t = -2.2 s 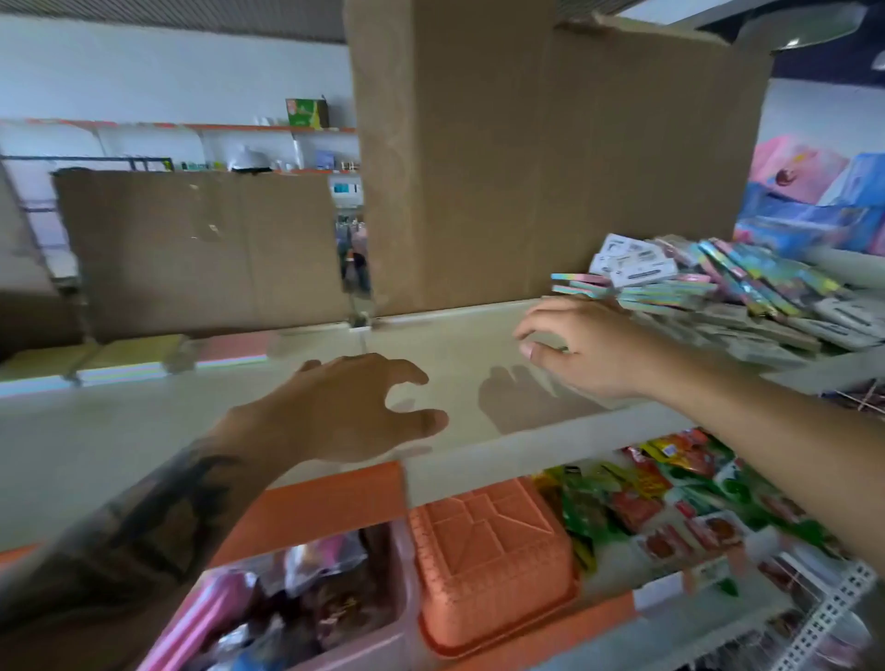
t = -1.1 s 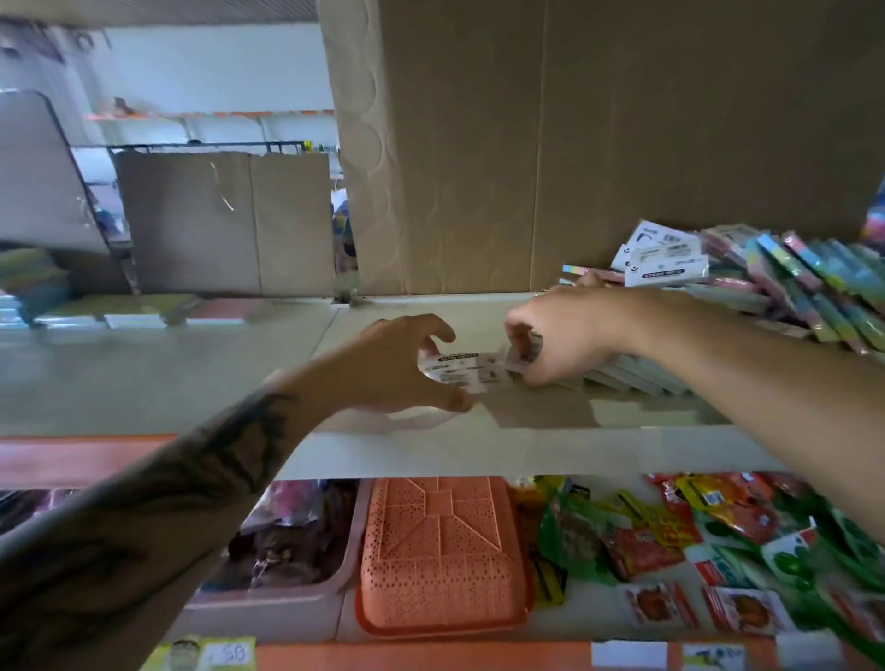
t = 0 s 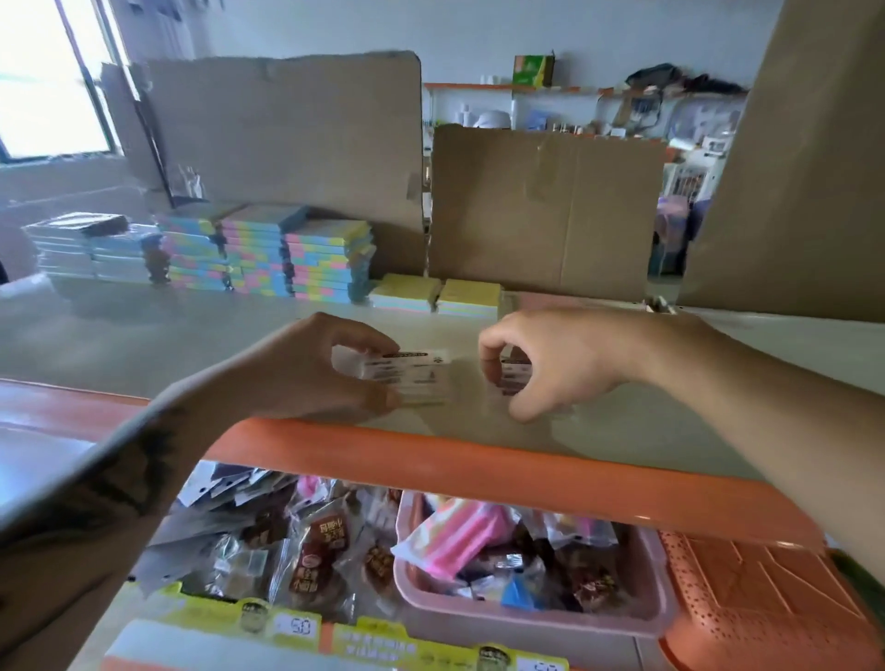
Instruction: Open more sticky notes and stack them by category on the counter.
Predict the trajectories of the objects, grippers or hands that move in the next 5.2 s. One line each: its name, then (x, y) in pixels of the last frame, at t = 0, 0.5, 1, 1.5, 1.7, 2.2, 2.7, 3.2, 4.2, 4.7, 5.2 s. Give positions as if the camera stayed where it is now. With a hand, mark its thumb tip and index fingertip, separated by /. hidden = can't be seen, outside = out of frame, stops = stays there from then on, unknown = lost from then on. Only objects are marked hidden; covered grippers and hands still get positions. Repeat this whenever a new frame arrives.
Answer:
yellow sticky note pack: (405, 376) (408, 346) (401, 335) (376, 347) (388, 346) (398, 364) (477, 262) (471, 288) (463, 284) stops
yellow sticky note pack: (517, 376) (517, 392) (517, 392) (517, 392) (517, 392) (517, 392) (517, 392) (517, 392) (525, 352) (517, 319) (473, 333)
left hand: (396, 400)/(404, 351) (378, 328)/(353, 365) (363, 350)/(373, 342) (352, 309)/(367, 334) (358, 315)/(365, 340) (374, 343)/(364, 368) (404, 386)/(407, 335) (404, 387)/(405, 336) (485, 373)/(480, 344) (478, 334)/(471, 335) (440, 293)/(436, 330)
right hand: (510, 417)/(497, 387) (415, 338)/(409, 327) (414, 344)/(444, 323) (406, 385)/(393, 335) (397, 388)/(409, 342) (399, 416)/(402, 350) (455, 285)/(463, 254) (460, 306)/(459, 284) (531, 330)/(521, 344) (519, 326)/(501, 300) (479, 391)/(498, 301)

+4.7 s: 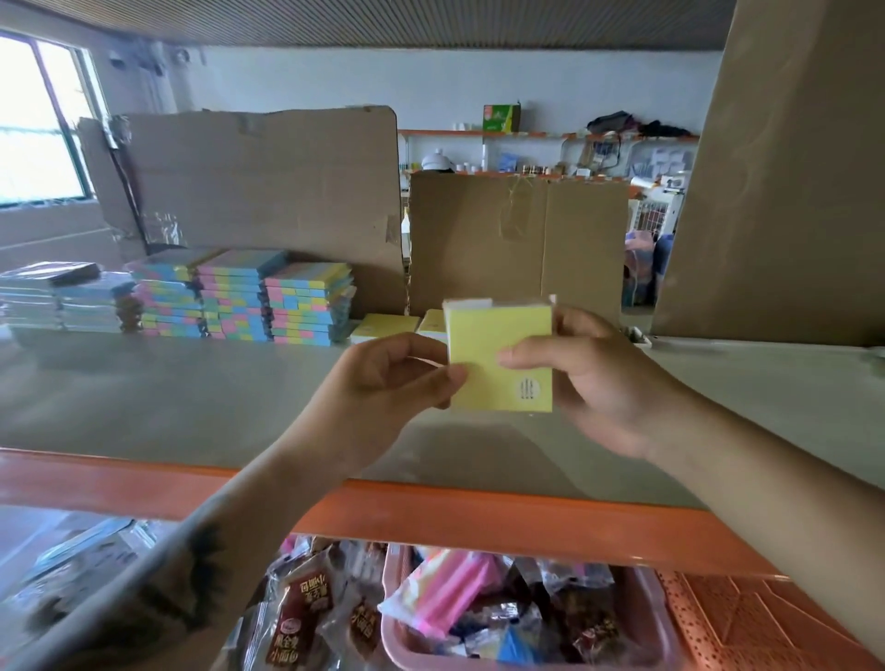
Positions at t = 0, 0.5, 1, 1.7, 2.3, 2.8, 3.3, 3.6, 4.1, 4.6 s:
yellow sticky note pack: (499, 357) (456, 373) (404, 363) (389, 317) stops
left hand: (462, 374)/(455, 375) (422, 335)/(419, 370) (331, 351)/(354, 362) (255, 423)/(286, 374) (260, 412)/(297, 358) (595, 468)/(581, 406) outside outside outside outside
right hand: (502, 365)/(483, 339) (465, 433)/(480, 340) (390, 407)/(393, 351) (376, 342)/(383, 313) (376, 352)/(381, 299) (648, 428)/(628, 374) outside outside outside outside

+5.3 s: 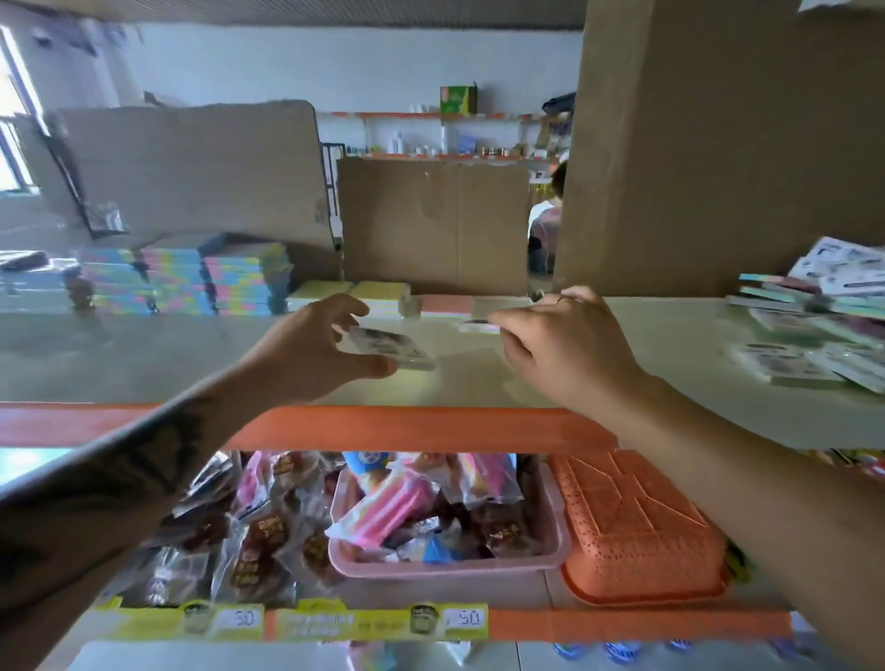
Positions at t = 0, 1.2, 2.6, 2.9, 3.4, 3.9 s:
yellow sticky note pack: (387, 347) (307, 310) (373, 274) (377, 285) stops
yellow sticky note pack: (484, 327) hidden (415, 358) stops
left hand: (398, 368)/(371, 314) (291, 328)/(284, 337) (307, 370)/(318, 335) (309, 370)/(319, 334) (310, 368)/(317, 334) (316, 372)/(324, 347)
right hand: (520, 332)/(507, 334) (314, 331)/(334, 314) (357, 294)/(371, 270) (363, 302)/(372, 282) (365, 304)/(370, 281) (404, 389)/(386, 354)

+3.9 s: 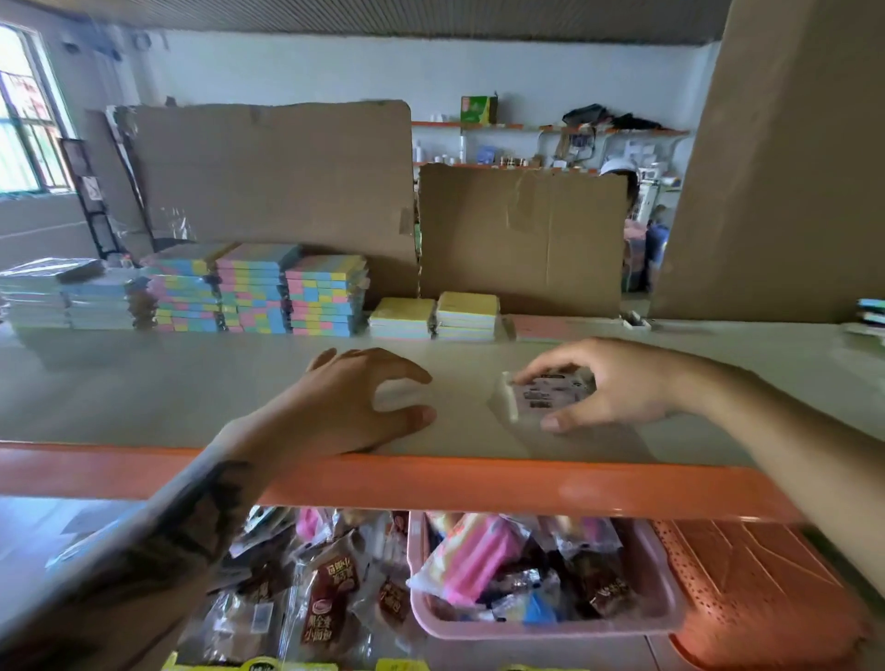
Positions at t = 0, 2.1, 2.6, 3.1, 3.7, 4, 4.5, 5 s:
yellow sticky note pack: (548, 394) hidden hidden (417, 302) (402, 302) stops
right hand: (541, 433)/(514, 389) (460, 409)/(451, 369) (457, 409)/(451, 368) (452, 413)/(452, 367) (779, 395)/(746, 365) outside outside outside

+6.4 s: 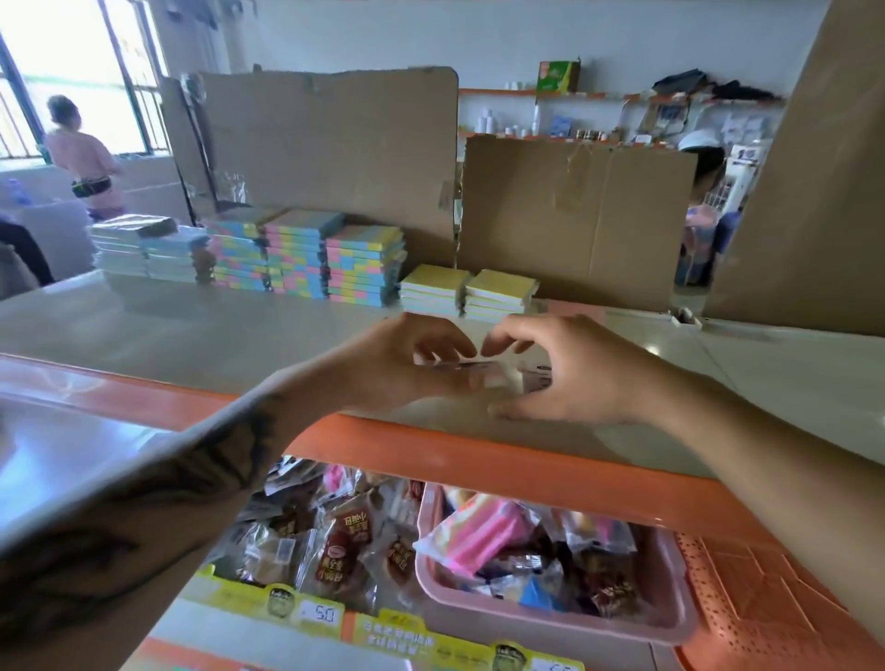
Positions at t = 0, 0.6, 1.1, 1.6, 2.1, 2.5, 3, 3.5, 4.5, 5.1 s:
yellow sticky note pack: (456, 371) (493, 301) (483, 347) (483, 371) (504, 265) (495, 280) stops
yellow sticky note pack: (532, 378) (564, 389) (564, 389) (564, 389) (564, 389) (564, 389) (564, 389) (564, 389) (564, 389) (572, 364)
left hand: (487, 387)/(480, 362) (468, 326)/(463, 320) (484, 299)/(485, 322) (492, 332)/(487, 345) (466, 377)/(453, 328) (464, 378)/(453, 333) (467, 377)/(455, 335) (463, 376)/(455, 336) (470, 374)/(456, 340) (521, 379)/(525, 371)
right hand: (488, 409)/(484, 358) (512, 322)/(520, 318) (529, 374)/(538, 319) (514, 402)/(509, 332) (505, 282)/(520, 258) (498, 306)/(514, 279) (512, 306)/(515, 277) (498, 301)/(516, 275) (522, 299)/(532, 277) (577, 342)/(588, 368)

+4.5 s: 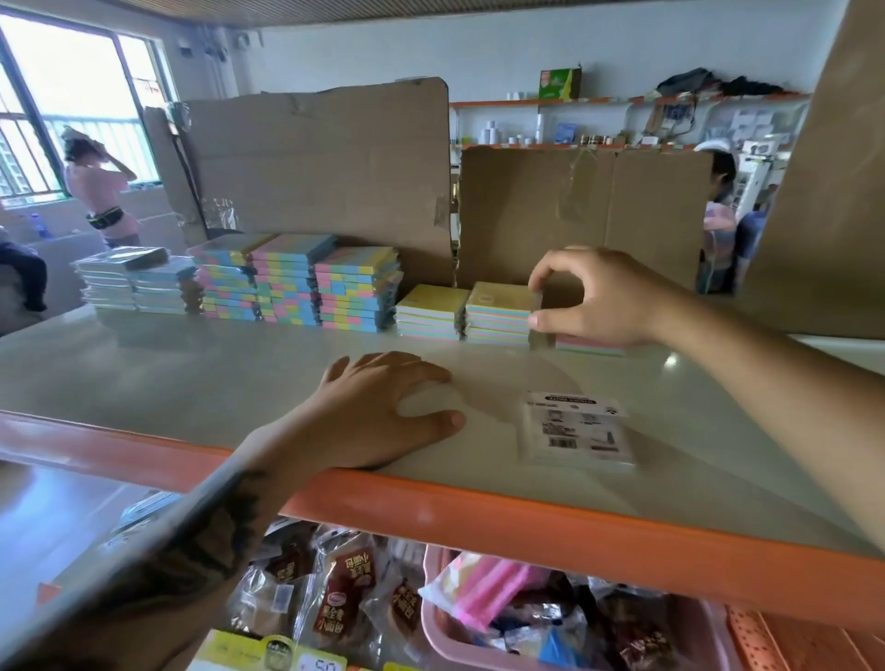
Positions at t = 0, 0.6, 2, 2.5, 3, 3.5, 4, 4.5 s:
yellow sticky note pack: (578, 427) (585, 401) hidden (441, 290) stops
left hand: (467, 413)/(455, 369) (527, 415)/(531, 406) unknown
right hand: (524, 324)/(535, 297) (587, 374)/(603, 402) (514, 431)/(510, 414) (513, 436)/(508, 410) (492, 318)/(493, 288) (495, 330)/(495, 293) (493, 329)/(494, 293) (498, 322)/(503, 290)

